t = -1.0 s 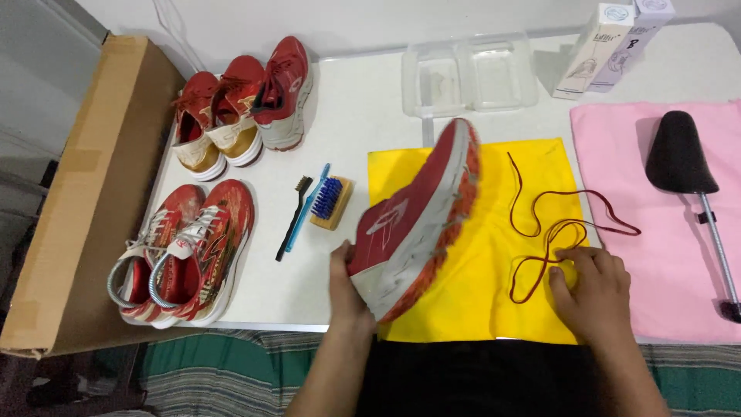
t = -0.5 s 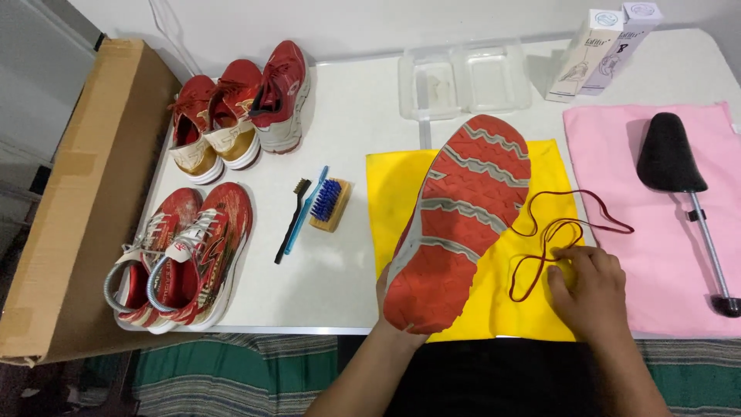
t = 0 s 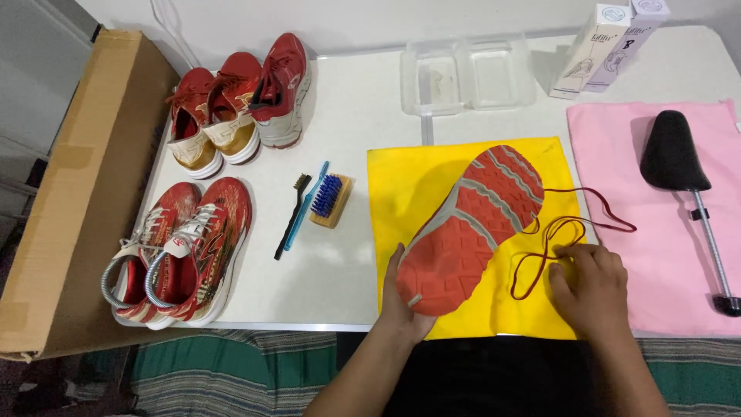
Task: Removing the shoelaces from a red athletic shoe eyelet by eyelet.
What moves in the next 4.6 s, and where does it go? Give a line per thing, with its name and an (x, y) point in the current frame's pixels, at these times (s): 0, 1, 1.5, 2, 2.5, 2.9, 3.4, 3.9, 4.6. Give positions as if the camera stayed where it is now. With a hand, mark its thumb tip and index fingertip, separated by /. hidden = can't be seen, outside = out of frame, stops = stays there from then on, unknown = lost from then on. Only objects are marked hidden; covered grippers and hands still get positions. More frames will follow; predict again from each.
red athletic shoe with orange and gray sole: (469, 229) (471, 225) (523, 241) (487, 236) (478, 223) (474, 221) (459, 222) (440, 224) (428, 223)
red shoelace: (560, 229) (560, 229) (560, 229) (560, 229) (560, 229) (560, 229) (560, 229) (560, 229) (546, 236)
left hand: (388, 239)/(429, 228) (399, 237)/(439, 229) (448, 261)/(463, 262) (472, 207)/(454, 157) (451, 175)/(442, 150) (443, 182)/(441, 153) (426, 176)/(436, 155) (403, 174)/(422, 157) (394, 169)/(413, 161)
right hand: (556, 269)/(559, 251) (556, 270)/(560, 251) (543, 278)/(531, 230) (479, 233)/(484, 207) (514, 232)/(503, 213) (514, 233)/(501, 218) (591, 362)/(530, 356) (659, 382)/(642, 355) (529, 270)/(524, 244)

